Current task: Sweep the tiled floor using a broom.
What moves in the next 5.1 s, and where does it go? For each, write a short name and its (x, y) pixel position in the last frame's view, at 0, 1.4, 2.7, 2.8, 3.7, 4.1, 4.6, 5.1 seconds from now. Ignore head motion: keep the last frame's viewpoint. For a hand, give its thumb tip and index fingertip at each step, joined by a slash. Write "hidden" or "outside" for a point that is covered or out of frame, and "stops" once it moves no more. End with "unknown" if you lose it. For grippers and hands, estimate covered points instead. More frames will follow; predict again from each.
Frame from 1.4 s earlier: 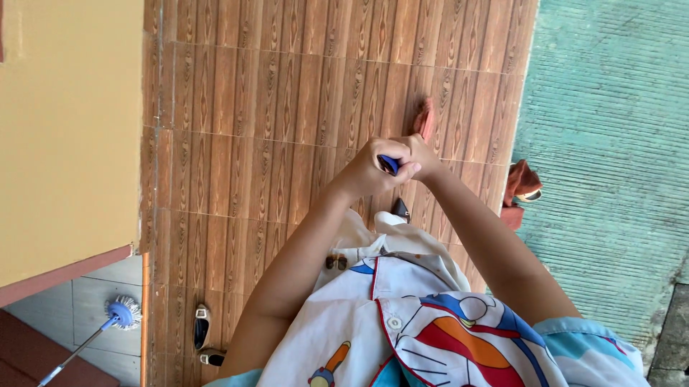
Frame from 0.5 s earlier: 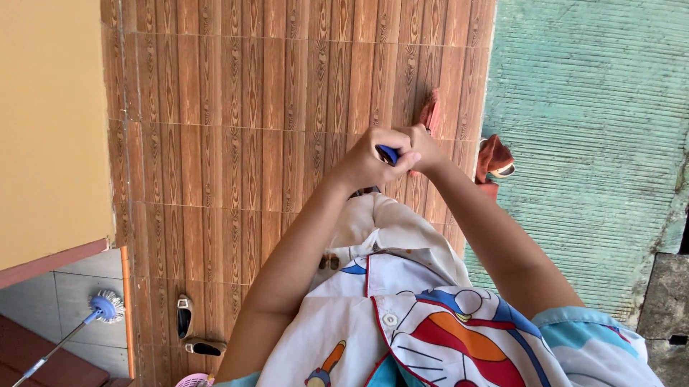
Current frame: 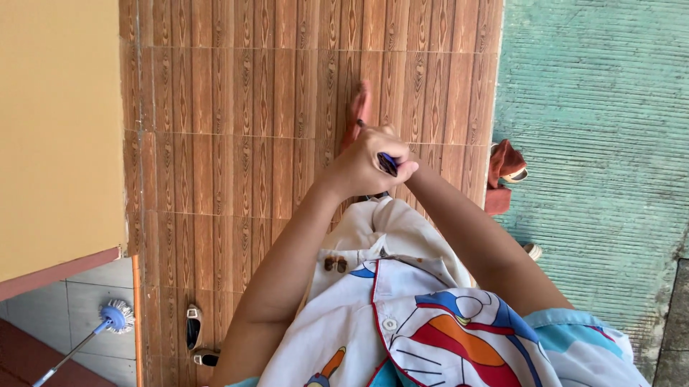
broom with blue handle and pink head: (360, 121) (534, 78) (315, 16) (342, 7) (272, 46) (338, 9) (190, 21) outside
left hand: (414, 162)/(390, 169) (522, 104)/(505, 113) (368, 33)/(351, 41) (356, 33)/(339, 42) (314, 45)/(298, 55) (305, 24)/(293, 38) (257, 28)/(239, 35) outside/(197, 14)
right hand: (364, 145)/(361, 145) (470, 117)/(473, 107) (320, 57)/(320, 51) (323, 51)/(316, 27) (293, 78)/(295, 84) (310, 65)/(307, 61) (232, 53)/(232, 59) (214, 29)/(209, 27)

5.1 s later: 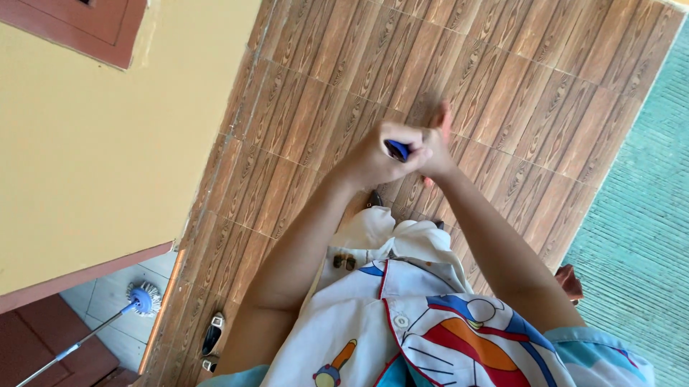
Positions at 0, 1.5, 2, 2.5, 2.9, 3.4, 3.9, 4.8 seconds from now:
broom with blue handle and pink head: (442, 127) (421, 34) outside (486, 3) outside outside outside outside
left hand: (430, 155)/(411, 163) (469, 69)/(453, 74) (490, 16)/(464, 24) (494, 18)/(476, 22) outside outside outside outside
right hand: (394, 146)/(390, 143) (410, 67)/(410, 75) (423, 34)/(414, 38) (429, 65)/(430, 46) outside (392, 10)/(390, 13) (416, 28)/(422, 24) outside

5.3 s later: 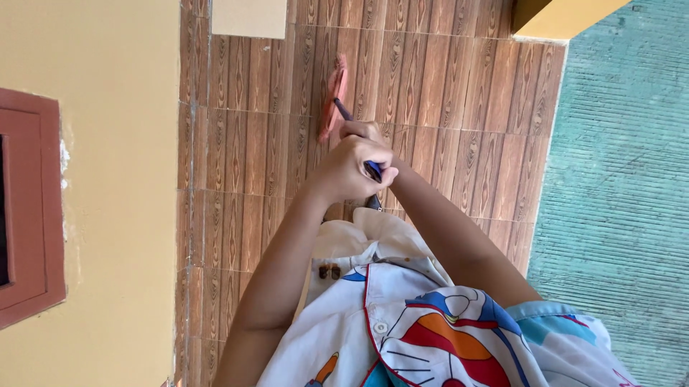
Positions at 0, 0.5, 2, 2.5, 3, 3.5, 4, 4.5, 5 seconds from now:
broom with blue handle and pink head: (342, 110) (438, 141) (358, 125) (338, 100) (449, 80) (456, 27) (502, 50) outside (517, 3)
left hand: (393, 174)/(378, 175) (405, 167)/(389, 173) (369, 170)/(346, 174) (345, 152)/(327, 158) (453, 117)/(434, 118) (509, 90)/(482, 91) (518, 93)/(496, 92) (500, 21)/(473, 22) (510, 18)/(486, 18)
right hand: (342, 152)/(345, 145) (385, 155)/(387, 149) (352, 132)/(344, 127) (320, 135)/(328, 132) (407, 118)/(411, 113) (424, 82)/(428, 81) (455, 104)/(457, 99) (416, 36)/(421, 38) (454, 47)/(457, 42)

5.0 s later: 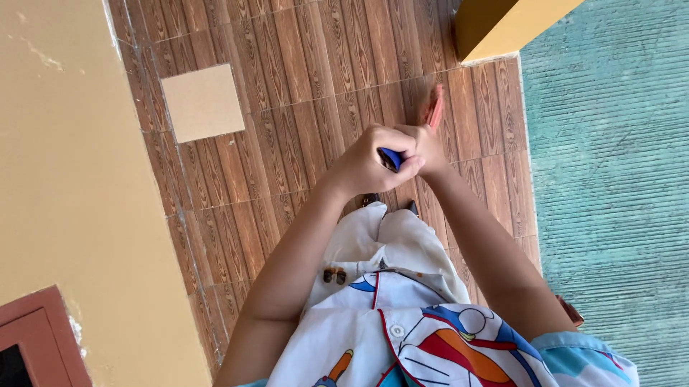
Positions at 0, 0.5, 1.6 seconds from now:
broom with blue handle and pink head: (431, 119) (393, 96) (537, 85)
left hand: (422, 164)/(400, 169) (444, 159)/(424, 162) (570, 126)/(543, 128)
right hand: (390, 148)/(392, 141) (386, 133)/(387, 125) (484, 121)/(484, 124)

